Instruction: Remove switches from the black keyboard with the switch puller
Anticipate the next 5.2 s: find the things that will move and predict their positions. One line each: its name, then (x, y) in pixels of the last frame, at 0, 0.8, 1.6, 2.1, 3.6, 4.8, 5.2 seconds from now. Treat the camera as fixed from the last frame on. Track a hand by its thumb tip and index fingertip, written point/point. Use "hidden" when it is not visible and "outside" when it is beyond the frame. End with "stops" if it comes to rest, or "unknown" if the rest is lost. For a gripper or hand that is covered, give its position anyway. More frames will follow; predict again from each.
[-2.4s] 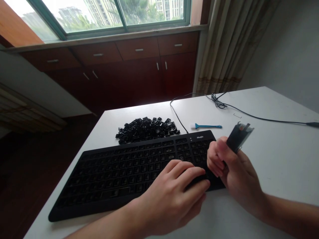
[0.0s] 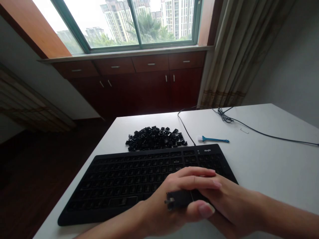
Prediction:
dark grey switch and keycap puller: (192, 197) (196, 220) (217, 145) (218, 146) (227, 141) (242, 152) (242, 157)
left hand: (215, 215)/(224, 186) outside/(239, 215) (203, 196)/(211, 185) (206, 196)/(213, 183) (211, 207)/(213, 192) (213, 215)/(221, 195) (212, 215)/(224, 197)
right hand: (202, 216)/(179, 200) (203, 229)/(181, 214) (216, 140)/(206, 147) (218, 140)/(207, 147) (222, 136)/(222, 148) (233, 149)/(234, 154) (233, 156)/(234, 164)

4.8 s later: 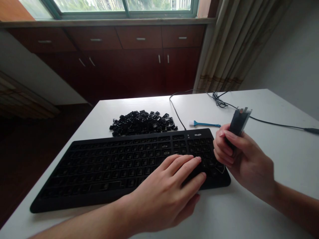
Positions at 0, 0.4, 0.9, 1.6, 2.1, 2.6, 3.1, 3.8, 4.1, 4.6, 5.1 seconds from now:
dark grey switch and keycap puller: (233, 135) (232, 140) (227, 144) (193, 176) (193, 181) (187, 184) (189, 194) (188, 203) (186, 200) (186, 197) (186, 188)
left hand: (196, 196)/(206, 177) (196, 196)/(210, 179) (196, 196)/(205, 174) (194, 191)/(205, 157) (196, 200)/(209, 162) (202, 200)/(212, 157) (204, 218)/(225, 175) outside/(227, 189) (204, 230)/(224, 184) (207, 238)/(224, 183) (201, 215)/(215, 164)
right hand: (225, 132)/(224, 137) (223, 139)/(223, 148) (220, 149)/(217, 152) (199, 197)/(188, 172) (200, 190)/(192, 178) (194, 194)/(178, 175) (199, 203)/(186, 190) (202, 209)/(185, 192) (197, 207)/(184, 195) (196, 205)/(187, 197) (195, 203)/(179, 183)

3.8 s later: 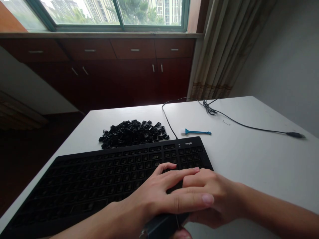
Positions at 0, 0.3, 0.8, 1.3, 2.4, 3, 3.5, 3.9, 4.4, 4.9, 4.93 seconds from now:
dark grey switch and keycap puller: (174, 221) (173, 218) (173, 215) (173, 204) (170, 192) (206, 133) (209, 132) (205, 133) stops
left hand: outside/(212, 203) outside/(210, 198) outside/(209, 196) (187, 234)/(201, 177) (181, 208)/(187, 162) (186, 208)/(200, 182) (198, 228)/(202, 179) (198, 235)/(197, 177) (161, 154)/(155, 131) (156, 151)/(150, 133) (159, 155)/(154, 134)
right hand: (189, 227)/(173, 208) (184, 225)/(172, 212) (183, 223)/(175, 214) (183, 220)/(166, 198) (185, 205)/(176, 193) (213, 130)/(199, 136) (214, 133)/(200, 131) (210, 136)/(198, 131) stops

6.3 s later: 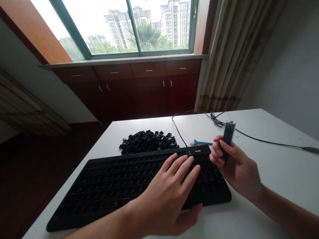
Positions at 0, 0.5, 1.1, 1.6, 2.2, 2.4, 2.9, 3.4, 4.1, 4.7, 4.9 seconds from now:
dark grey switch and keycap puller: (227, 145) (228, 150) (229, 156) (229, 151) (230, 152) (229, 152) (226, 152) (215, 154) (187, 165) (188, 166) (189, 169)
left hand: (199, 210)/(201, 168) (202, 216)/(210, 184) (202, 215)/(211, 185) (201, 216)/(211, 188) (201, 214)/(211, 187) (202, 215)/(211, 188) (202, 215)/(212, 188) (202, 206)/(205, 179) (183, 169)/(192, 162) (184, 169)/(192, 161) (185, 174)/(193, 164)
right hand: (222, 141)/(218, 141) (223, 145)/(223, 152) (223, 149)/(220, 156) (224, 146)/(222, 155) (226, 146)/(224, 156) (224, 147)/(221, 156) (222, 148)/(219, 155) (214, 161)/(206, 157) (194, 177)/(185, 167) (195, 177)/(183, 160) (197, 180)/(184, 164)

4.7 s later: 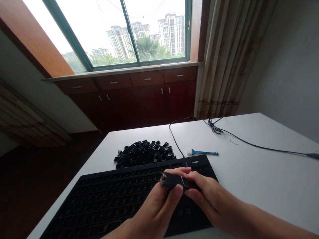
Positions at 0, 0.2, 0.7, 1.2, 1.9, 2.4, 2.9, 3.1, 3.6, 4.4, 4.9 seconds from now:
dark grey switch and keycap puller: (182, 183) (183, 187) (181, 183) (207, 151) (218, 145) (215, 146) (214, 145) (214, 145) (213, 143) (218, 146) (217, 139)
left hand: (178, 186)/(188, 176) (179, 193)/(188, 180) (174, 186)/(181, 171) (198, 228)/(205, 203) outside/(216, 207) (193, 213)/(190, 184) (165, 167)/(159, 155) (164, 166)/(159, 154) (169, 173)/(169, 160) (203, 234)/(208, 208) (202, 236)/(207, 206)
right hand: (190, 196)/(177, 177) (193, 200)/(178, 181) (187, 194)/(173, 182) (211, 154)/(200, 155) (217, 149)/(211, 146) (214, 151)/(209, 147) (213, 151)/(207, 148) (213, 151)/(206, 148) (212, 151)/(206, 148) (210, 148)/(209, 144) (208, 137)/(204, 131)

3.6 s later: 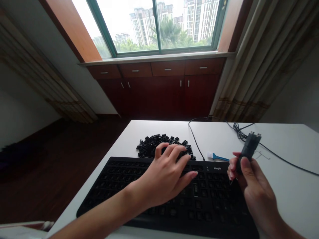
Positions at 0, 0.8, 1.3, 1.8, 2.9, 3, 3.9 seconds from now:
dark grey switch and keycap puller: (246, 155) (253, 160) (259, 155) (244, 162) (263, 179) (263, 180) (226, 183)
left hand: (195, 177)/(193, 162) outside/(233, 221) outside/(233, 219) outside/(232, 215) outside/(234, 221) outside/(235, 220) (211, 205)/(209, 171)
right hand: (244, 163)/(235, 157) (243, 160)/(241, 154) (248, 151)/(240, 141) (233, 162)/(224, 152) (253, 164)/(254, 190) (253, 164)/(252, 189) (221, 189)/(217, 176)

